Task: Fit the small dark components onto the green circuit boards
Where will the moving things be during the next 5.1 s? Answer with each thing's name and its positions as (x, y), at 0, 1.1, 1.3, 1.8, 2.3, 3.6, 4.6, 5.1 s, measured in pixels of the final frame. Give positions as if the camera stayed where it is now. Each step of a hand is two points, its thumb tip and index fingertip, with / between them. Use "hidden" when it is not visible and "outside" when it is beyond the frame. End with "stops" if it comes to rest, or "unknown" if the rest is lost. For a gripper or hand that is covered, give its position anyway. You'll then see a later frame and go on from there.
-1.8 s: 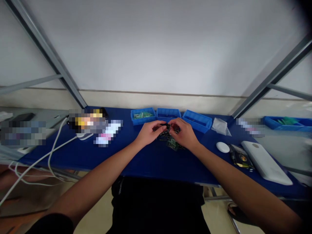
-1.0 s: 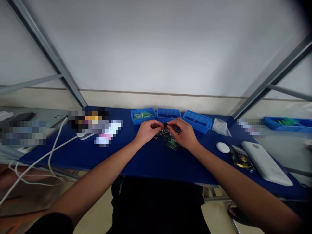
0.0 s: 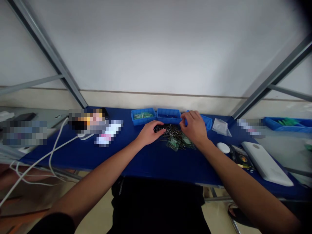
small green circuit board: hidden hidden (171, 130) (168, 128) (167, 126) (165, 125) (166, 127) (167, 127)
right hand: (185, 121)/(180, 119) (174, 132)/(170, 131) (174, 131)/(171, 132) (169, 128)/(169, 127) (169, 128)/(169, 126) (168, 129)/(166, 125) (169, 129)/(167, 126) (170, 133)/(167, 125)

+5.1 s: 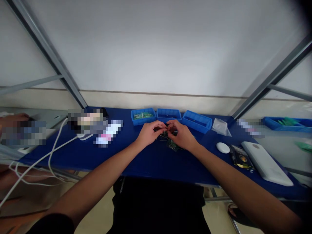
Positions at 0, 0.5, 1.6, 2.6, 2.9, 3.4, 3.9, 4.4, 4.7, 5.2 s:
right hand: (169, 133)/(167, 125) (172, 127)/(167, 121) (168, 129)/(165, 127) (172, 128)/(167, 122) (169, 127)/(168, 126) (169, 128)/(167, 124) (168, 130)/(168, 130) (180, 120)/(176, 119) (187, 118)/(188, 116) (165, 134)/(159, 132)

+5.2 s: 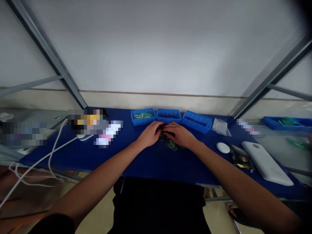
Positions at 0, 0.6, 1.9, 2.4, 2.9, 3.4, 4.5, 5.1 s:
small green circuit board: hidden (164, 130) (164, 126) (164, 127) (166, 124) (166, 126) stops
left hand: (160, 130)/(165, 124) (162, 132)/(166, 128) (166, 128)/(168, 127) (162, 129)/(167, 127) (165, 127)/(167, 126) stops
right hand: (165, 134)/(159, 133) (168, 132)/(166, 132) (167, 129)/(165, 127) (165, 130)/(165, 128) (170, 126)/(167, 124) (168, 128)/(165, 126) (167, 130)/(166, 126) (167, 131)/(164, 128)

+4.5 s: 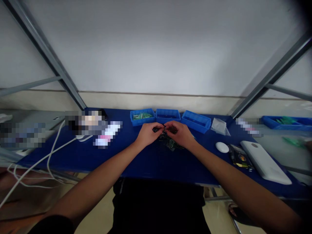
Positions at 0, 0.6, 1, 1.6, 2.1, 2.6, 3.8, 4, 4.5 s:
small green circuit board: (164, 127) (164, 127) (164, 128) (173, 121) hidden hidden hidden hidden hidden
right hand: (166, 130)/(165, 126) (166, 131)/(163, 128) (165, 130)/(166, 128) (174, 121)/(172, 121) (176, 120)/(173, 119) (170, 129)/(166, 129) (170, 124)/(169, 124) (169, 126)/(168, 126) (172, 128)/(166, 122)

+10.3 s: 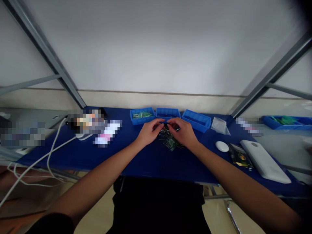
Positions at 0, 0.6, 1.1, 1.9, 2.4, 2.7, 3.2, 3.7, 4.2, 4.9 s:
left hand: (164, 126)/(165, 122) (162, 125)/(162, 123) (165, 127)/(163, 124) (164, 134)/(163, 127) (161, 125)/(163, 124) (163, 128)/(166, 126) (164, 129)/(166, 121) (166, 128)/(167, 127) (163, 129)/(165, 126) (166, 128)/(167, 130)
right hand: (170, 125)/(167, 123) (166, 129)/(164, 125) (168, 129)/(166, 129) (179, 120)/(178, 118) (169, 128)/(166, 125) (166, 129)/(165, 127) (168, 129)/(165, 127) stops

